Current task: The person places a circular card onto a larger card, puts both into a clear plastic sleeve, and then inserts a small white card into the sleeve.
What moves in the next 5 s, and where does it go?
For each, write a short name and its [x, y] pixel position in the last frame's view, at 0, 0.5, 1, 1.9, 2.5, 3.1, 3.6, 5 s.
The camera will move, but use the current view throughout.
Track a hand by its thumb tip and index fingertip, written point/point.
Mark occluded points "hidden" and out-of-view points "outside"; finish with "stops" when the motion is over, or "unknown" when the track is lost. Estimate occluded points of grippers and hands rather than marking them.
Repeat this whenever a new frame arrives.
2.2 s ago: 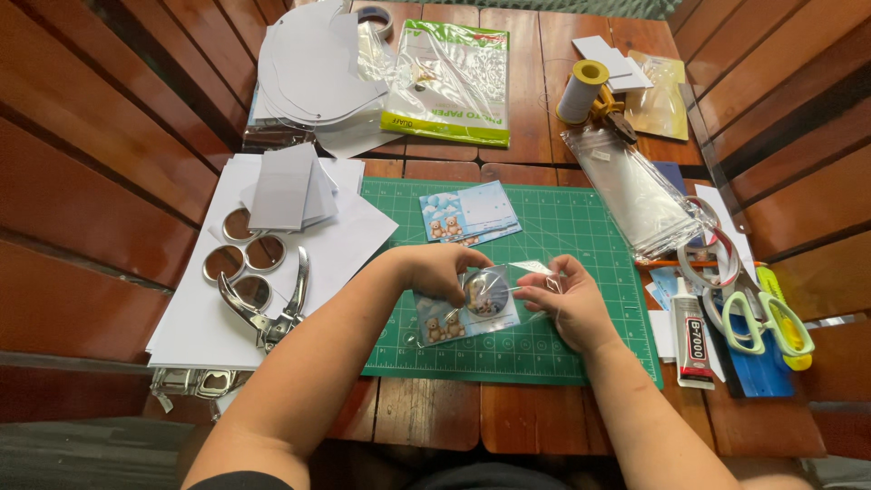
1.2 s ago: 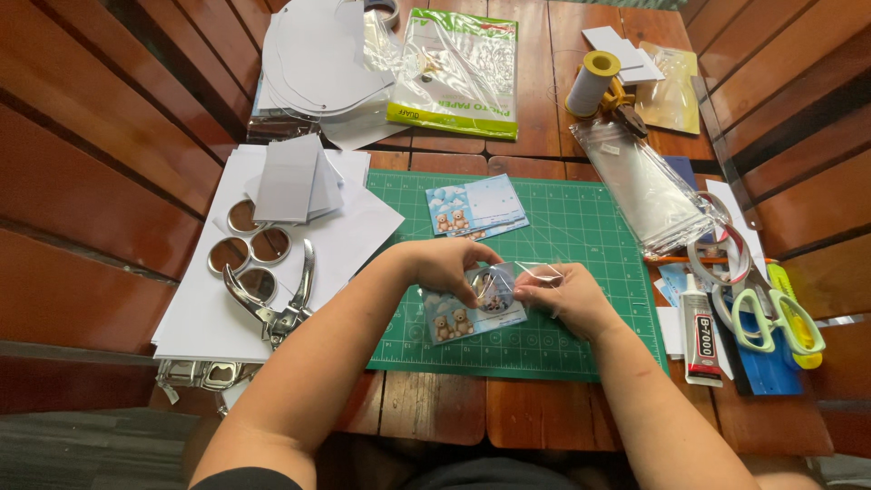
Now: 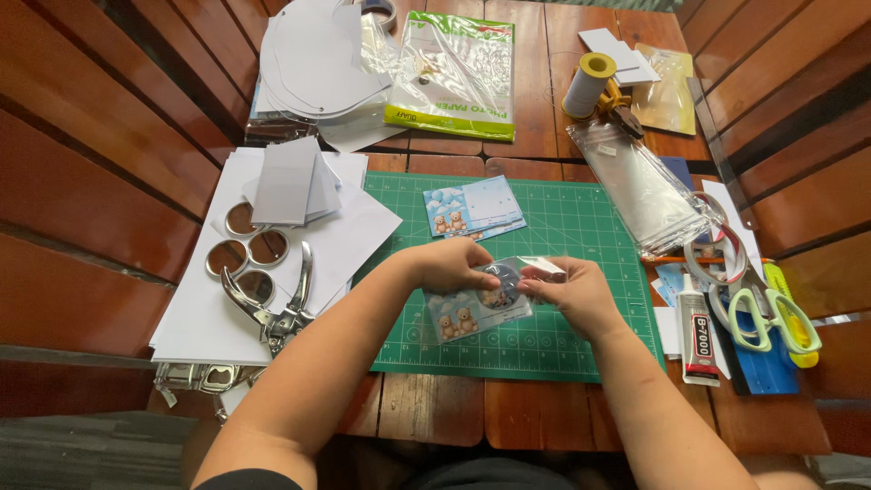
clear plastic sleeve with teddy bear card and round badge: [480, 302] [475, 303] [479, 301] [479, 304] [469, 309] [470, 305] [528, 250] [503, 267]
left hand: [498, 296]/[495, 286] [494, 301]/[491, 292] [497, 294]/[494, 288] [502, 298]/[499, 292] [504, 301]/[503, 296] [506, 289]/[511, 281] [514, 253]/[518, 242] [487, 292]/[504, 303]
right hand: [515, 289]/[522, 277] [520, 304]/[525, 294] [521, 297]/[528, 286] [522, 298]/[531, 286] [508, 303]/[517, 290] [555, 265]/[560, 252] [552, 265]/[553, 247] [545, 336]/[519, 325]

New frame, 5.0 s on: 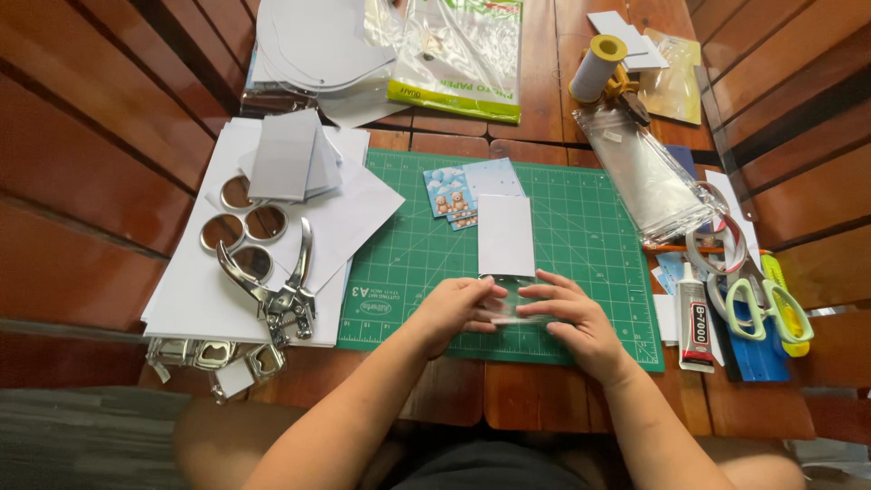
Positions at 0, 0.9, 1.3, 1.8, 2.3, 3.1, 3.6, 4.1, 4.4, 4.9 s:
clear plastic sleeve with teddy bear card and round badge: [506, 250] [505, 251] [508, 250] [507, 249] [508, 250] [508, 252] [568, 302] [563, 296] stops
thin adhesive backing strip: hidden hidden hidden hidden hidden [524, 331] [678, 358] [799, 287] [758, 228] hidden
left hand: [488, 276]/[505, 287] [489, 311]/[500, 295] [491, 311]/[502, 296] [487, 308]/[497, 295] [490, 307]/[496, 295] [487, 307]/[498, 296] [561, 368]/[574, 321] [598, 388]/[612, 337] [609, 385]/[618, 344] [609, 384]/[617, 345]
right hand: [546, 321]/[520, 310] [490, 331]/[489, 329] [491, 330]/[493, 326] [492, 332]/[495, 321] [492, 330]/[495, 328] [551, 349]/[550, 349] [696, 378]/[699, 374] [816, 292]/[820, 294] [773, 238]/[763, 232] [811, 239]/[779, 208]

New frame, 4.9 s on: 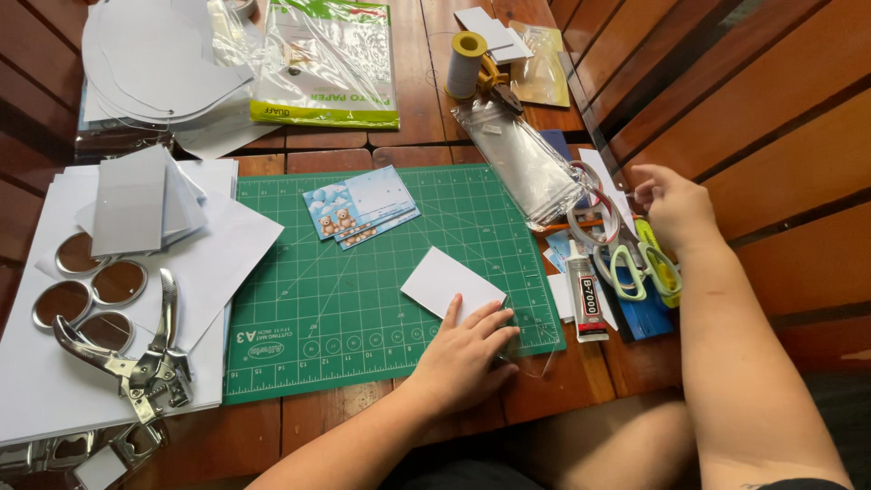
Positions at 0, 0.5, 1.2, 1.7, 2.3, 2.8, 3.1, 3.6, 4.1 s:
clear plastic sleeve with teddy bear card and round badge: [461, 293] [461, 293] [461, 293] [467, 293] [436, 296] [413, 276] stops
scissors with pale green handles: [634, 257] [635, 259] [673, 307] [633, 336] [634, 343] stops
left hand: [514, 371]/[517, 331] [507, 364]/[516, 334] [504, 360]/[511, 345] [465, 348]/[466, 348] [418, 352]/[419, 349] [414, 327]/[407, 294] [411, 311]/[413, 304] [401, 301]/[403, 314] [406, 300]/[399, 296]
right hand: [662, 199]/[635, 175] [628, 261]/[636, 231] [672, 316]/[677, 283] [637, 349]/[633, 311] [444, 361]/[439, 332] [438, 320]/[435, 314] [436, 325]/[436, 310] [436, 307]/[438, 305] [435, 306]/[439, 302]

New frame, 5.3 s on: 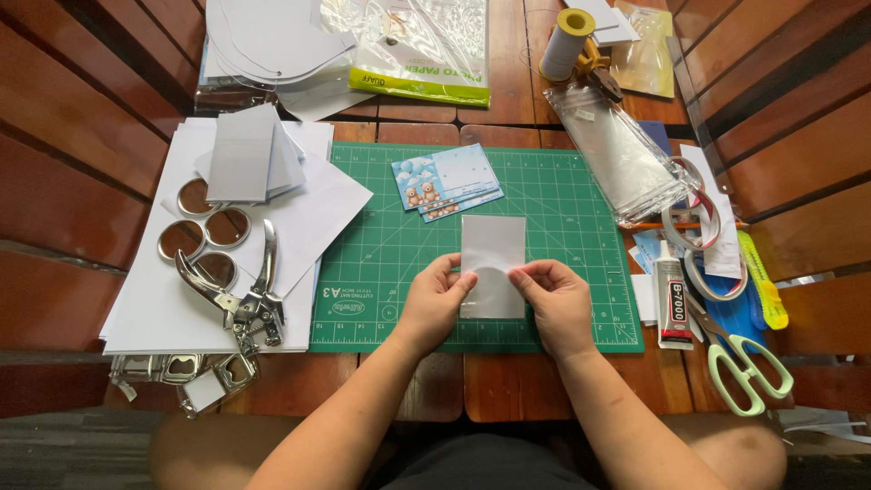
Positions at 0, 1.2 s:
left hand: [473, 277]/[475, 255] [493, 269]/[481, 268]
right hand: [510, 268]/[519, 267] [496, 281]/[500, 272]

